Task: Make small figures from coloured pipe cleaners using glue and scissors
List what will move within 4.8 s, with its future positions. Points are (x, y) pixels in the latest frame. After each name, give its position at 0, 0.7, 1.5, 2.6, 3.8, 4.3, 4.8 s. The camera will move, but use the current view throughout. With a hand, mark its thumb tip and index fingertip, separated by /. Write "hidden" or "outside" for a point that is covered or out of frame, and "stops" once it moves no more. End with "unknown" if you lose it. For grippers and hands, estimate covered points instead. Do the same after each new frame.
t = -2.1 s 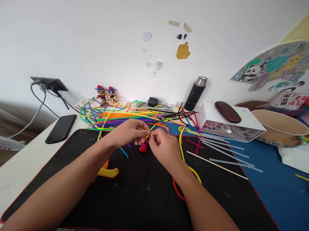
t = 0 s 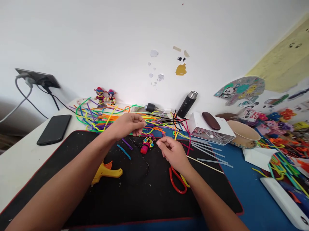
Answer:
scissors with red and yellow handles: (174, 172) (174, 168) (179, 170) (154, 145) (156, 144) (167, 159) (159, 168)
small yellow pipe cleaner piece: (146, 123) (144, 121) (144, 121) (146, 118) (150, 127) (152, 127) (153, 129)
left hand: (148, 127)/(143, 128) (146, 125)/(141, 128) (147, 125)/(141, 127) (150, 120)/(145, 122) (151, 129)/(149, 129) (154, 130)/(151, 132) (156, 131)/(152, 134)
right hand: (158, 142)/(157, 146) (181, 180)/(177, 166) (175, 173)/(175, 169) (151, 140)/(147, 141) (148, 139)/(150, 146) (161, 159)/(160, 161) (163, 168)/(158, 164)

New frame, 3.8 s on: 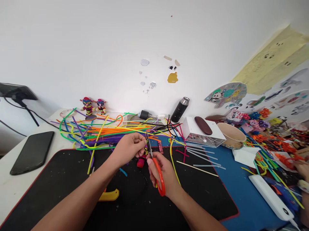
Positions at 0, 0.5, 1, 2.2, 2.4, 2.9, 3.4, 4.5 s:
scissors with red and yellow handles: (154, 162) (166, 174) (159, 186) stops
small yellow pipe cleaner piece: (146, 141) (148, 143) (150, 144) (152, 147) (151, 147) (152, 147) (151, 147) (147, 141)
left hand: (148, 144)/(146, 144) (151, 146)/(148, 147) (153, 147)/(149, 149) (157, 148)/(151, 153) (155, 148)/(150, 152) (156, 147)/(150, 152) (154, 147)/(150, 151) (150, 144)/(146, 145)
right hand: (145, 156)/(147, 162) (160, 175)/(159, 175) (162, 184)/(157, 179) (154, 148)/(153, 149) (152, 147)/(152, 149) (153, 146)/(153, 149) (153, 146)/(153, 149) (156, 146)/(152, 146)

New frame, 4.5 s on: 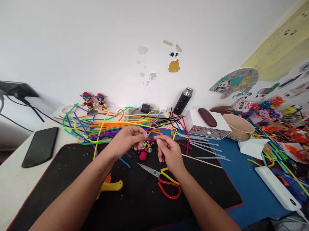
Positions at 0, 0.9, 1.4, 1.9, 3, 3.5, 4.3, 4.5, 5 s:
yellow hot glue gun: (107, 186) (98, 185) (119, 160) (156, 138) (154, 131) (165, 128) (159, 132) stops
small yellow pipe cleaner piece: (147, 135) (117, 115) (120, 119) (137, 131) (144, 135) (142, 127) (134, 123) stops
left hand: (151, 138)/(147, 139) (121, 119)/(117, 122) (122, 120)/(121, 122) (142, 135)/(137, 135) (148, 136)/(142, 139) (146, 128)/(141, 132) (135, 124)/(133, 126) stops
right hand: (157, 139)/(154, 139) (108, 195)/(113, 177) (124, 165)/(127, 169) (153, 142)/(149, 150) (149, 135)/(143, 153) (159, 129)/(150, 136) (154, 133)/(148, 147) stops

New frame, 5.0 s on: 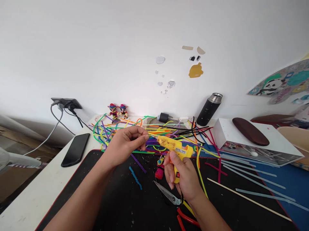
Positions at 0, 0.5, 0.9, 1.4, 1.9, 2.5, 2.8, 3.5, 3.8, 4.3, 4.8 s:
yellow hot glue gun: (176, 149) (179, 147) (184, 145) (184, 145) (184, 145) stops
small yellow pipe cleaner piece: (149, 136) (150, 137) (159, 147) (164, 153) stops
left hand: (150, 136)/(148, 139) (152, 138)/(149, 141) (162, 148)/(158, 151) (168, 153)/(162, 157) stops
right hand: (170, 149)/(164, 165) (174, 147)/(165, 160) (180, 145)/(166, 148) (181, 145)/(166, 150) stops

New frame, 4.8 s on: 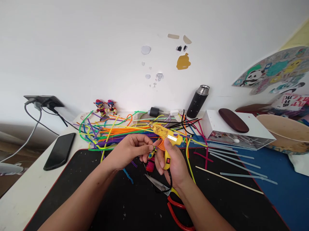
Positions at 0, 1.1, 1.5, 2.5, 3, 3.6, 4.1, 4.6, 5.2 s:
small yellow pipe cleaner piece: (154, 147) (154, 147) (153, 147) (153, 145) (154, 143) (156, 142) (157, 142) (157, 142) (156, 144)
left hand: (156, 147)/(152, 150) (156, 147)/(152, 151) (156, 147)/(152, 150) (156, 144)/(153, 148) (154, 141)/(151, 146) (158, 141)/(152, 147) stops
right hand: (167, 137)/(153, 145) (166, 137)/(153, 145) (167, 136)/(153, 144) (167, 136)/(153, 143) (160, 140)/(152, 140) (156, 143)/(163, 162) (157, 143)/(163, 162) (157, 142)/(164, 159) (156, 144)/(164, 162)

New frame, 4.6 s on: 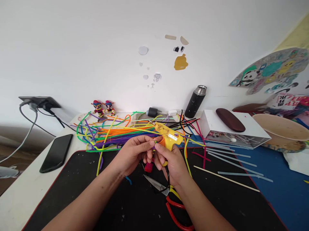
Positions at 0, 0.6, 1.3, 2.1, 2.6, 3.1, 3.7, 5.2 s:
yellow hot glue gun: (169, 137) (167, 137) (162, 139) (161, 142) (161, 142) (161, 142) (161, 142) (164, 139)
small yellow pipe cleaner piece: (155, 142) (153, 145) (131, 130) (134, 132) (133, 132) (133, 131) (133, 131) (153, 142)
left hand: (157, 141)/(152, 149) (157, 143)/(153, 149) (135, 131)/(131, 133) (134, 133)/(132, 136) (135, 132)/(132, 136) (134, 131)/(132, 136) (135, 132)/(132, 136) (155, 141)/(153, 145)
right hand: (155, 143)/(162, 159) (154, 144)/(162, 162) (158, 141)/(148, 150) (156, 144)/(150, 159) (156, 143)/(151, 160) (156, 143)/(151, 160) (155, 143)/(150, 160) (154, 142)/(158, 165)

